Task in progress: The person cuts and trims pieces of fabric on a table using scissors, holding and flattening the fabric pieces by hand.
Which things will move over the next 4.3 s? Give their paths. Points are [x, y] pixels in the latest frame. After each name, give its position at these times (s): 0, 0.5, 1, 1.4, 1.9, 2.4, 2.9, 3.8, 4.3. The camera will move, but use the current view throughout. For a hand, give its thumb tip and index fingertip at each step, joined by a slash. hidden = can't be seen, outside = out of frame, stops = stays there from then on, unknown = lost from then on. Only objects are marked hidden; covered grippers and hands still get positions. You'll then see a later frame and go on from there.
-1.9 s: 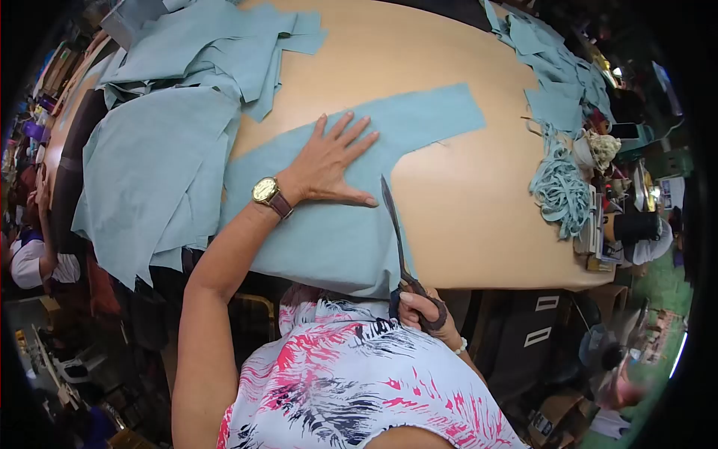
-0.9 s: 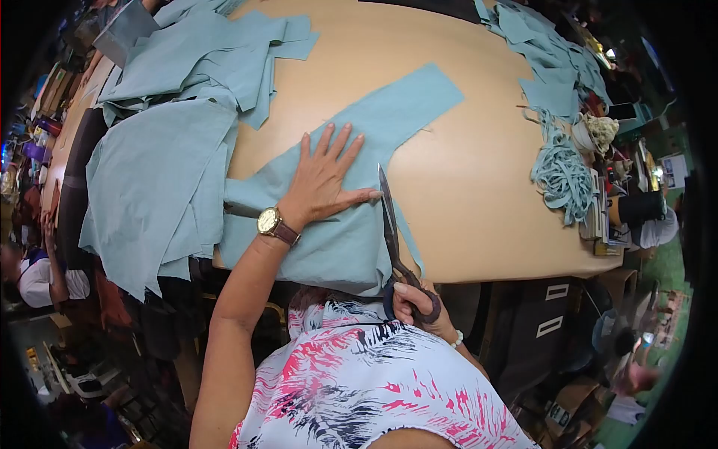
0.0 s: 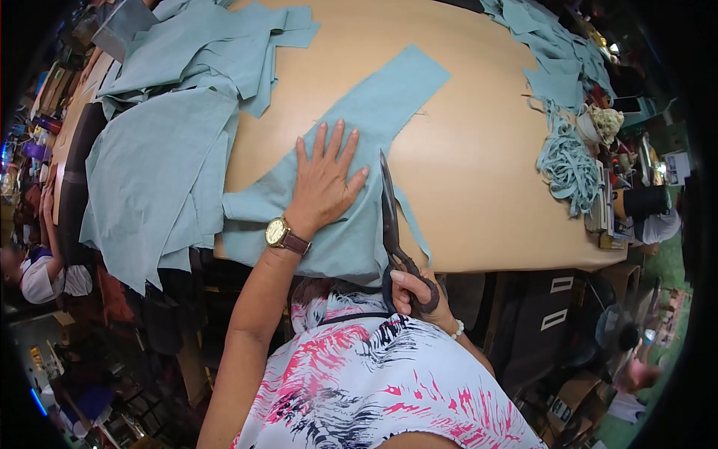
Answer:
large dark tailor's scissors: [392, 239] [388, 244] [385, 238] [382, 241] [382, 239] [385, 235] [386, 232] [383, 228] [380, 230]
teal fabric panel with long narrow extension: [352, 204] [348, 208] [345, 199] [346, 203] [339, 198] [338, 200] [336, 209] [342, 215] [339, 221]
left hand: [363, 171]/[353, 131] [361, 176]/[345, 139] [362, 186]/[340, 146] [363, 189]/[333, 154] [353, 176]/[332, 153] [363, 175]/[342, 121] [363, 190]/[338, 127] [358, 189]/[340, 144] [353, 185]/[340, 145]
right hand: [394, 274]/[406, 296] [388, 280]/[404, 299] [387, 271]/[400, 295] [379, 279]/[396, 299] [386, 277]/[402, 297] [390, 272]/[404, 294] [404, 265]/[407, 293] [402, 255]/[397, 284] [391, 263]/[398, 290]

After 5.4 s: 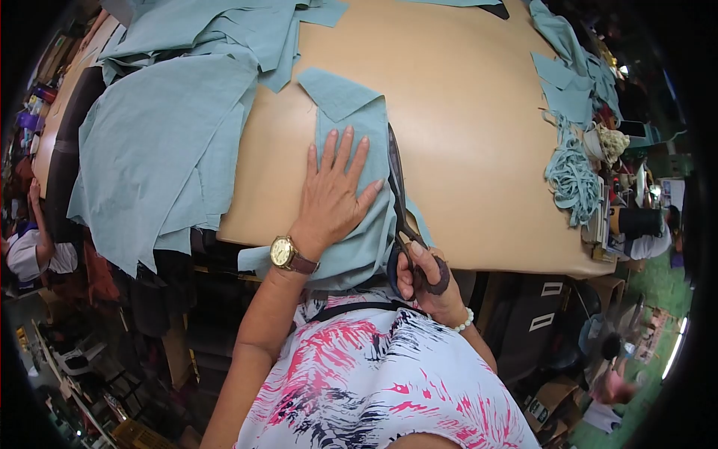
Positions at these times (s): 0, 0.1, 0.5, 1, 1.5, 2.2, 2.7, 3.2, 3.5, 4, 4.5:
large dark tailor's scissors: [402, 216] [400, 212] [397, 206] [397, 209] [398, 213] [423, 198] [446, 193] [443, 193] [441, 187] [440, 191] [434, 195]
teal fabric panel with long narrow extension: [357, 213] [357, 214] [356, 215] [357, 217] [359, 219] [359, 182] [372, 160] [389, 155] [401, 158] [406, 164] [404, 167]
right hand: [415, 241]/[402, 269] [411, 236]/[399, 263] [408, 230]/[397, 257] [397, 234]/[397, 259] [393, 239]/[401, 265] [440, 232]/[447, 259] [463, 242]/[470, 269] [458, 272]/[439, 268] [443, 268]/[432, 260] [434, 264]/[432, 263] [420, 260]/[428, 264]

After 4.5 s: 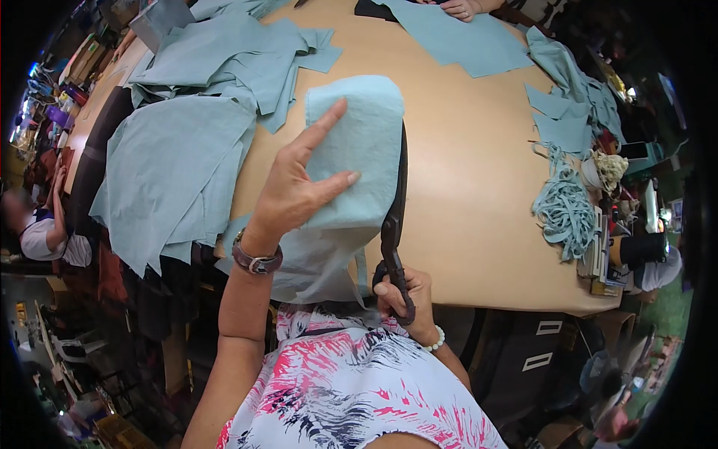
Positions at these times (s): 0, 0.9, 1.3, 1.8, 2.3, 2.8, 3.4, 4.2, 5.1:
large dark tailor's scissors: [392, 228] [402, 228] [397, 228] [401, 211] [380, 249] [393, 241] [391, 245] [389, 246] [398, 230]
teal fabric panel with long narrow extension: [348, 202] [360, 197] [352, 204] [346, 209] [338, 204] [350, 220] [351, 214] [350, 213] [355, 202]
left hand: [354, 179]/[341, 105] [359, 211]/[353, 134] [356, 189]/[343, 131] [343, 179]/[328, 117] [337, 166]/[327, 122] [346, 202]/[327, 143] [347, 192]/[328, 134] [348, 192]/[323, 134] [352, 210]/[329, 148]
right hand: [373, 287]/[385, 292] [379, 278]/[386, 276] [374, 278]/[382, 279] [382, 279]/[381, 272] [397, 318]/[378, 304] [382, 309]/[376, 288] [380, 316]/[376, 287] [364, 301]/[379, 295] [366, 288]/[379, 271]

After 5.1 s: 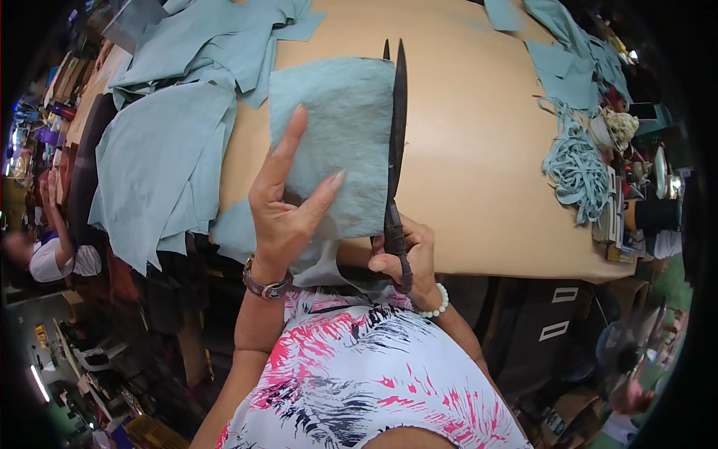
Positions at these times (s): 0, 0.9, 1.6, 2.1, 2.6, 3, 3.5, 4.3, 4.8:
large dark tailor's scissors: [393, 195] [438, 104] [438, 104] [438, 104] [438, 104] [439, 97] [444, 132] [471, 248] [464, 246]
teal fabric panel with long narrow extension: [338, 168] [260, 206] [279, 203] [289, 195] [348, 169] [348, 193] [311, 197] [340, 205] [347, 217]
long thin teal fabric strip: hidden [358, 183] [531, 203] [635, 135] hidden hidden hidden hidden hidden
left hand: [335, 178]/[300, 111] [210, 152]/[228, 101] [251, 139]/[253, 104] [282, 127]/[279, 94] [350, 136]/[362, 109] [353, 147]/[372, 121] [316, 156]/[330, 134] [372, 168]/[388, 146] [378, 180]/[399, 161]
right hand: [361, 264]/[377, 243] [369, 150]/[382, 117] [585, 133]/[597, 150] unknown

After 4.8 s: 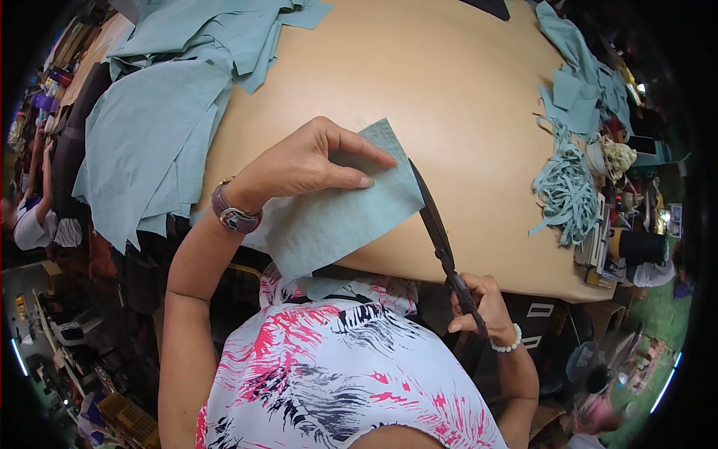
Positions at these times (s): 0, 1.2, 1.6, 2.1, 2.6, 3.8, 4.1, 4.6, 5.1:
large dark tailor's scissors: [445, 256] [442, 259] [433, 252] [430, 252] [427, 245] [464, 129] [464, 136] stops
teal fabric panel with long narrow extension: [331, 218] [339, 220] [340, 229] [344, 226] [352, 234] [263, 224] [265, 226] [275, 232] [311, 204]
short thin teal fabric strip: hidden hidden hidden hidden hidden [379, 172] [379, 151] [375, 160] hidden
left hand: [367, 184]/[390, 166] [371, 193]/[391, 171] [375, 205]/[394, 184] [375, 200]/[394, 179] [383, 213]/[404, 195] [243, 146]/[252, 152] [252, 149]/[256, 156] [252, 148]/[263, 151] [312, 157]/[332, 125]
right hand: [445, 333]/[456, 302] [443, 331]/[458, 310] [432, 324]/[452, 306] [429, 315]/[452, 309] [425, 315]/[444, 297] [432, 165]/[445, 150] [372, 161]/[384, 160] [379, 173]/[388, 166] [587, 188]/[592, 194]

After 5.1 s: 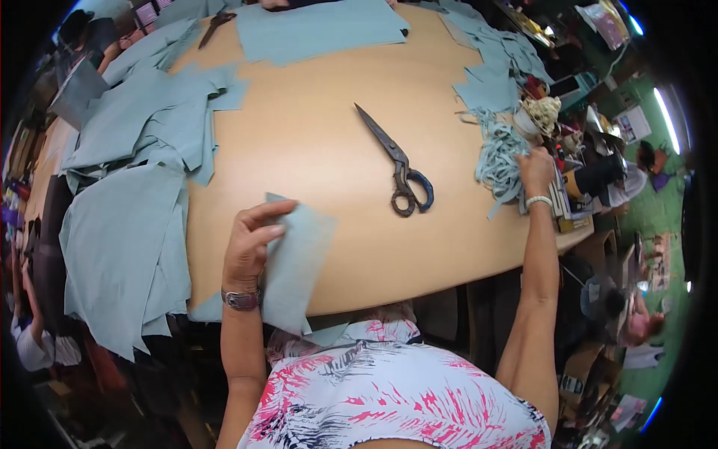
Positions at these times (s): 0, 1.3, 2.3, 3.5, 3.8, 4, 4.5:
large dark tailor's scissors: [399, 163] [399, 163] [399, 163] [397, 158] [422, 200] [439, 252] [459, 332]
teal fabric panel with long narrow extension: [292, 269] hidden [237, 151] [252, 158] [260, 156] [278, 165] [306, 177]

